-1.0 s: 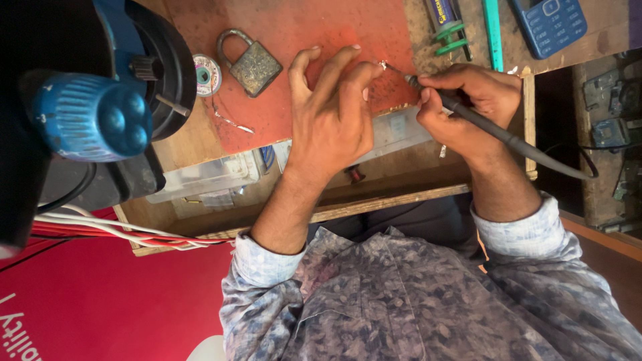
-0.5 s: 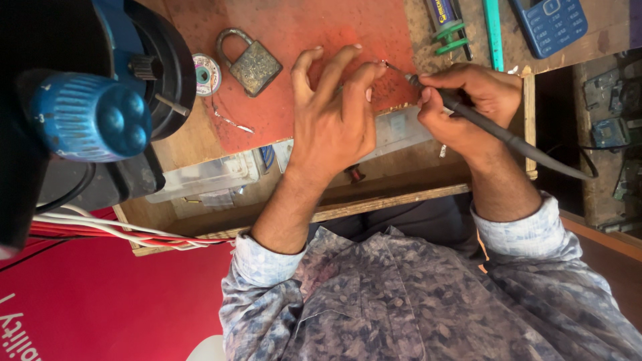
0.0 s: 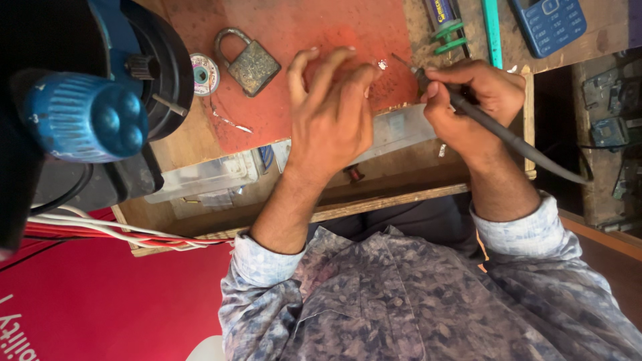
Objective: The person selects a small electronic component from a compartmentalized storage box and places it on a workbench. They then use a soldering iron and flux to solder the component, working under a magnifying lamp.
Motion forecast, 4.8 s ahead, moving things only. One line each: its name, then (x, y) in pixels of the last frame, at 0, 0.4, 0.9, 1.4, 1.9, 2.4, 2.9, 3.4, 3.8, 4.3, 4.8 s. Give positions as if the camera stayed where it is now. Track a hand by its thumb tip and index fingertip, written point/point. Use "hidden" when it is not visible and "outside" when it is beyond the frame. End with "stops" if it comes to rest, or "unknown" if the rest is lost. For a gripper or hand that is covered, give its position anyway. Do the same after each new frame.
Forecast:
gray soldering iron: (487, 121) (491, 120) (499, 118) (512, 113) (516, 114) (514, 117) (517, 116) (517, 118) (517, 119) (515, 118) (506, 124)
tiny silver electronic component: (382, 65) (382, 61) (383, 65) (378, 84) (372, 106) (408, 171) (413, 177) (419, 183) (408, 181) (386, 160) (388, 129)
left hand: (362, 87)/(368, 70) (379, 72)/(376, 63) (372, 76)/(380, 58) (375, 79)/(380, 70) (369, 115)/(361, 99) (400, 178)/(396, 163) (410, 192)/(411, 184) (411, 183)/(404, 176) (409, 184)/(395, 175) (386, 164)/(373, 156) (391, 97)/(385, 87)
right hand: (430, 79)/(434, 71) (438, 77)/(440, 75) (450, 73)/(450, 78) (469, 66)/(465, 76) (474, 68)/(470, 75) (475, 66)/(469, 72) (477, 65)/(471, 71) (475, 65)/(471, 72) (475, 66)/(470, 74) (473, 66)/(467, 75) (461, 74)/(461, 80)

